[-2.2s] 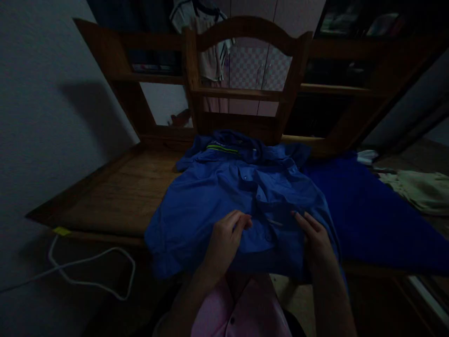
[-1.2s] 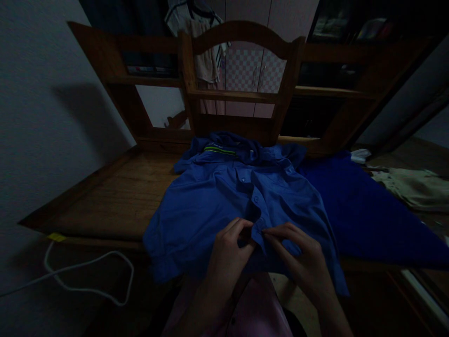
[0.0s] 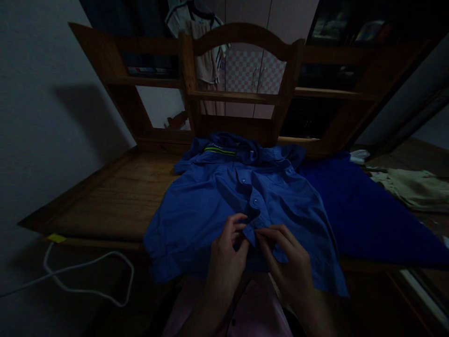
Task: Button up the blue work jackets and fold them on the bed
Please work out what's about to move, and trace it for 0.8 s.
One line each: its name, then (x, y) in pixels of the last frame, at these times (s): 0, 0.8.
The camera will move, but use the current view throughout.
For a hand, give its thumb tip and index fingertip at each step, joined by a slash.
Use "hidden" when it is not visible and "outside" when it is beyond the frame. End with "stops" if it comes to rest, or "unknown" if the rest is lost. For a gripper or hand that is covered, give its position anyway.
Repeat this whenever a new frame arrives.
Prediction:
left hand: (249, 235)/(247, 219) (259, 239)/(244, 220)

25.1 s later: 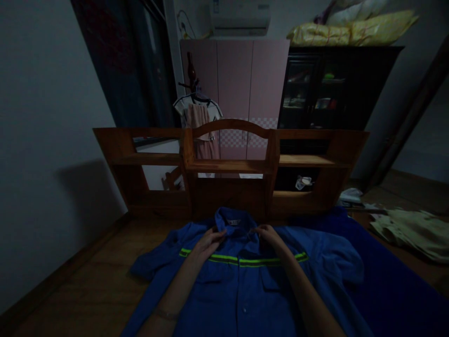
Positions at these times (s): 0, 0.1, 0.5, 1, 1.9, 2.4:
left hand: (227, 232)/(228, 227) (228, 235)/(229, 229) (228, 231)/(228, 230) (235, 237)/(235, 229) (195, 224)/(196, 220) (169, 243)/(163, 244)

